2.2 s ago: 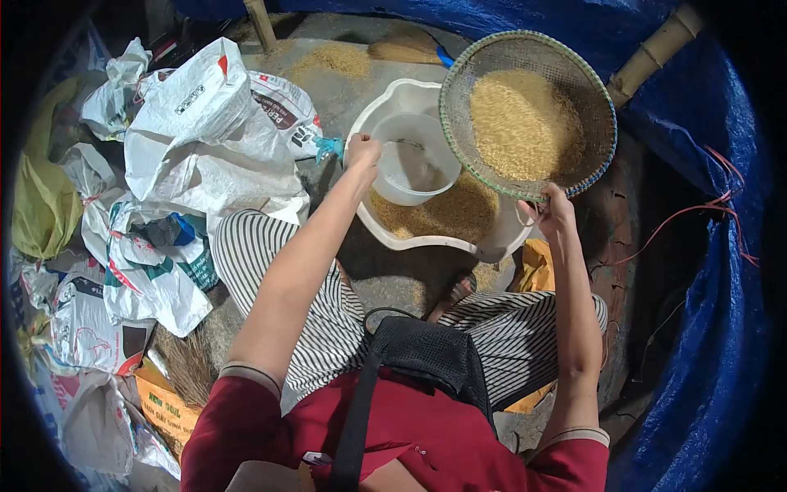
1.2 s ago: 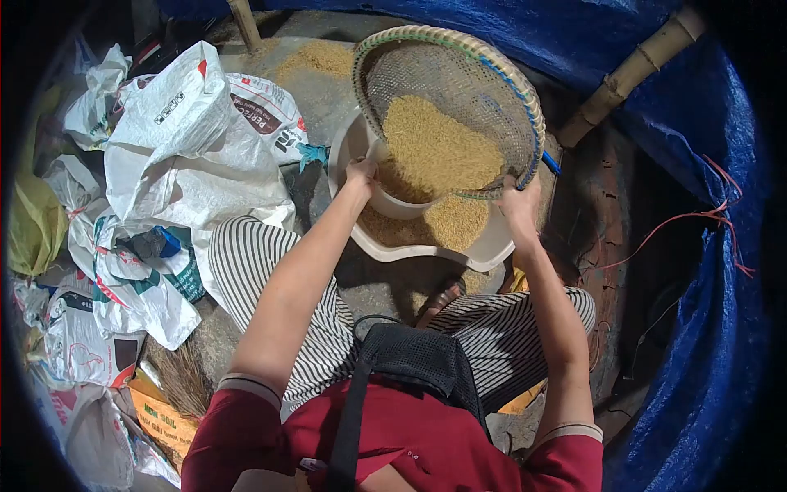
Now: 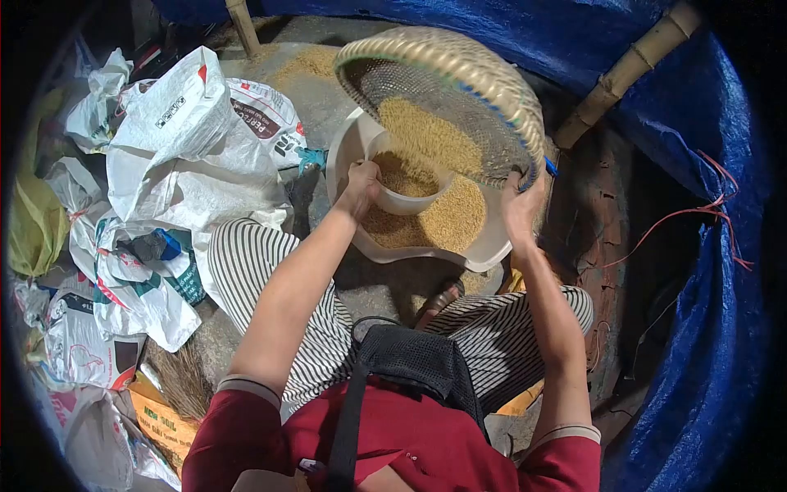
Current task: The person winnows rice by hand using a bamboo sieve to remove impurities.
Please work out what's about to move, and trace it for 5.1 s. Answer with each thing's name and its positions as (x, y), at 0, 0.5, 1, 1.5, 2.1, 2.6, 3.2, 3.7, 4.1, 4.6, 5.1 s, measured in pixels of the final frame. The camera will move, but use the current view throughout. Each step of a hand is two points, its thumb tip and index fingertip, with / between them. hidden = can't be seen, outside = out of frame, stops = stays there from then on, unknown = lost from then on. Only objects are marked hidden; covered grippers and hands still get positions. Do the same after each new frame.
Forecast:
round woven bamboo sieve: (441, 107) (430, 114) (440, 113) (484, 134) (421, 196) stops
translucent plastic tub: (408, 176) (404, 178) (408, 178) (391, 161) (388, 124) (352, 106) (208, 80) (194, 126) (175, 152) (191, 99) (427, 131)
white woven sack with red and black print: (191, 154) (191, 154) (191, 154) (191, 154) (191, 154) (191, 154) (198, 191) (184, 200) (179, 211) (177, 214) (180, 200)
left hand: (377, 174)/(369, 161) (371, 166)/(363, 162) (374, 165)/(368, 163) (351, 155)/(343, 151) (334, 148)/(332, 128) (206, 123)/(165, 104) (232, 211)/(239, 195) (204, 221)/(209, 204) (199, 227)/(205, 208) (201, 223)/(205, 206) (228, 191)/(214, 154)
right hand: (518, 175)/(540, 145) (512, 179)/(533, 144) (515, 177)/(537, 148) (516, 188)/(533, 181) (451, 136)/(425, 140) (393, 126)/(370, 125) (197, 78)/(212, 78) (198, 169)/(167, 109) (195, 184)/(134, 168) (187, 152)/(187, 73) (455, 135)/(447, 136)

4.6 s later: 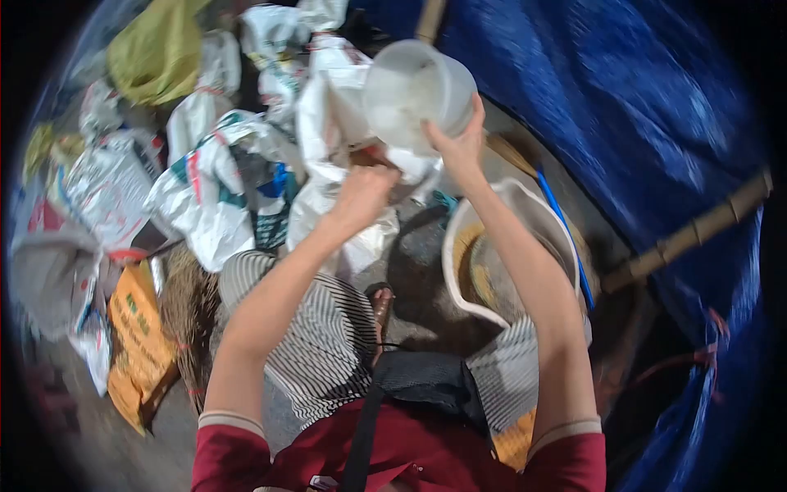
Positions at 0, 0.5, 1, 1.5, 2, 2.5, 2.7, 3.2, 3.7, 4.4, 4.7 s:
translucent plastic tub: (418, 97) (535, 230) (512, 263) stops
white woven sack with red and black print: (350, 166) (394, 161) (380, 165) (380, 165) (354, 182) (386, 135) (371, 157) (383, 141) (398, 115) (426, 101) (417, 75)
left hand: (382, 188)/(393, 179) (436, 184)/(448, 155) (549, 171)/(532, 156) (464, 71)/(452, 93) (304, 137)/(297, 127) (309, 19)/(312, 13) outside outside (314, 43)/(317, 46) (366, 94)/(371, 98) (327, 63)/(323, 69)
right hand: (424, 135)/(467, 89) (565, 242)/(555, 240) (533, 162)/(503, 164) (477, 173)/(500, 175) (416, 149)/(421, 154) (500, 81)/(498, 78) (541, 17)/(532, 14) (496, 47)/(485, 36) (485, 117)/(480, 117) (492, 147)/(483, 154) (505, 131)/(496, 141)

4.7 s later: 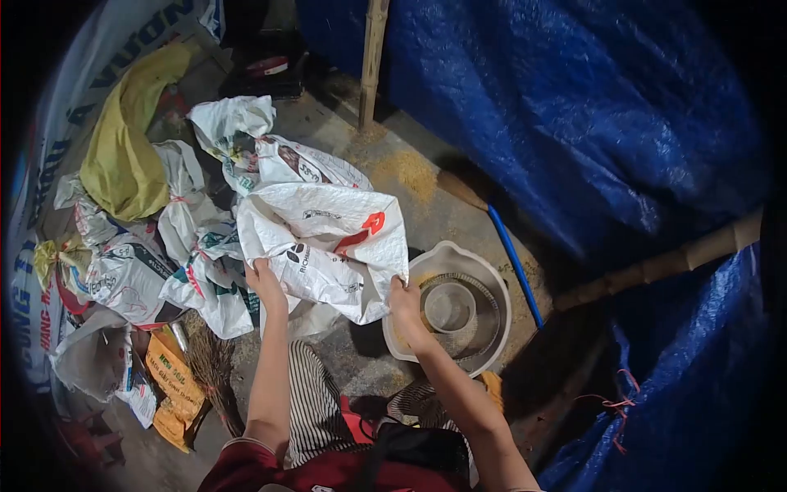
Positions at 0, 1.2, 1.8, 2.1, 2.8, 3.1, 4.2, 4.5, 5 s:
white woven sack with red and black print: (323, 250) (279, 265) (208, 201) (274, 263) (262, 243) (248, 160) (289, 264) (299, 259) (196, 220)
left hand: (261, 258)/(260, 251) (192, 250)/(194, 277) (138, 189)/(141, 230) (213, 253)/(222, 284) (202, 238)/(208, 266) (194, 170)/(195, 204) (212, 243)/(247, 251) (216, 269)/(218, 262) (119, 221)/(124, 209)
right hand: (395, 277)/(392, 278) (363, 257)/(377, 278) (313, 160)/(348, 202) (342, 241)/(366, 258) (339, 224)/(363, 249) (331, 149)/(358, 193) (359, 257)/(359, 268) (403, 253)/(409, 252) (352, 179)/(356, 177)

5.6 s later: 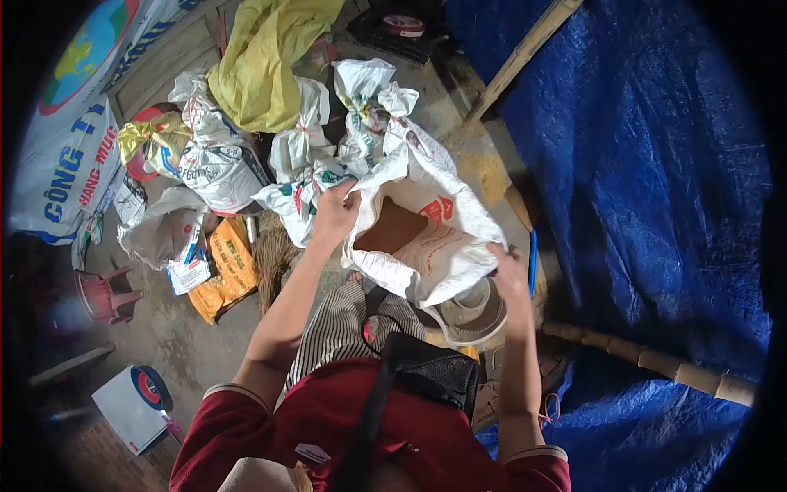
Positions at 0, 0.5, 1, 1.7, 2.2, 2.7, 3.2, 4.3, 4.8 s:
white woven sack with red and black print: (418, 221) (427, 225) (420, 221) (404, 241) (409, 252) (414, 239) (397, 230) (398, 222) (406, 226)
left hand: (356, 194)/(358, 180) (363, 193)/(365, 179) (374, 194)/(375, 196) (347, 224)/(344, 212) (375, 200)/(370, 220) (349, 172)/(356, 168) (356, 219)/(340, 211) (351, 220)/(350, 229) (362, 219)/(350, 233)
right hand: (495, 247)/(494, 251) (494, 247)/(487, 254) (474, 233)/(471, 239) (472, 264)/(478, 258) (449, 264)/(454, 256) (483, 262)/(495, 258) (467, 264)/(471, 254) (472, 260)/(475, 262) (472, 254)/(472, 254)

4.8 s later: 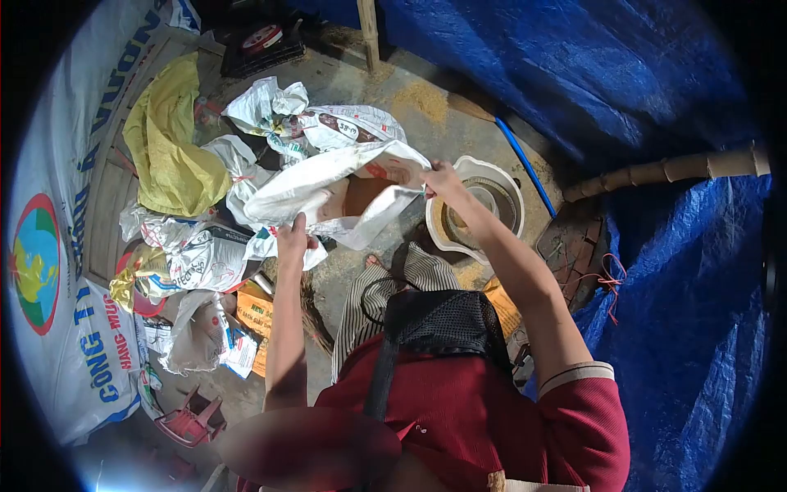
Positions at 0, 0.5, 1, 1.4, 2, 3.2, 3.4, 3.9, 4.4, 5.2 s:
white woven sack with red and black print: (342, 194) (356, 204) (349, 192) (361, 195) (362, 193) (370, 194) (379, 193) (368, 188) (364, 190) (381, 203)
left hand: (302, 215)/(305, 233) (328, 213)/(327, 233) (362, 198)/(368, 200) (343, 174)/(340, 183) (310, 183)/(313, 181) (361, 180)/(362, 167) (354, 216)/(345, 178) (351, 194)/(355, 181) (382, 213)/(366, 200) (337, 200)/(345, 198)
right hand: (418, 175)/(421, 175) (418, 190)/(427, 187) (368, 202)/(384, 194) (399, 207)/(397, 181) (417, 202)/(407, 187) (428, 192)/(417, 169) (427, 189)/(417, 168) (395, 184)/(380, 186) (370, 202)/(365, 198) (403, 225)/(395, 223)

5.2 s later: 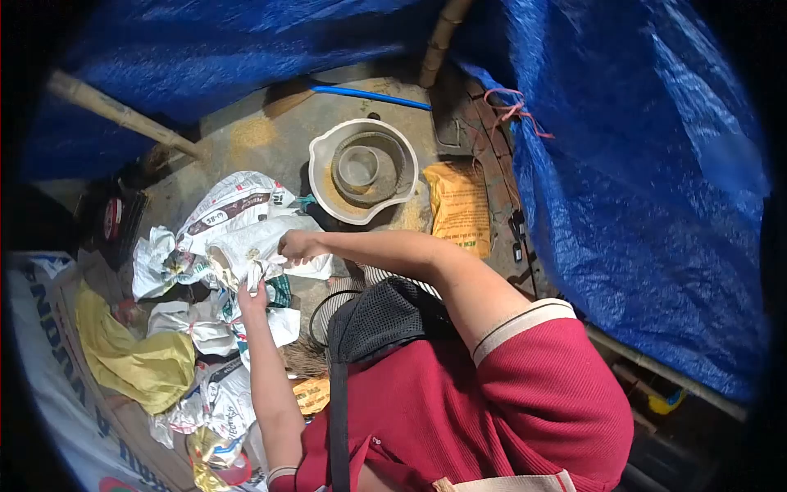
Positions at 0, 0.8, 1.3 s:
white woven sack with red and black print: (264, 252) (318, 229) (317, 226)
left hand: (246, 279)/(251, 271) (315, 201)/(295, 191) (387, 179)/(383, 171)
right hand: (285, 254)/(282, 258) (382, 201)/(379, 206) (440, 185)/(429, 183)

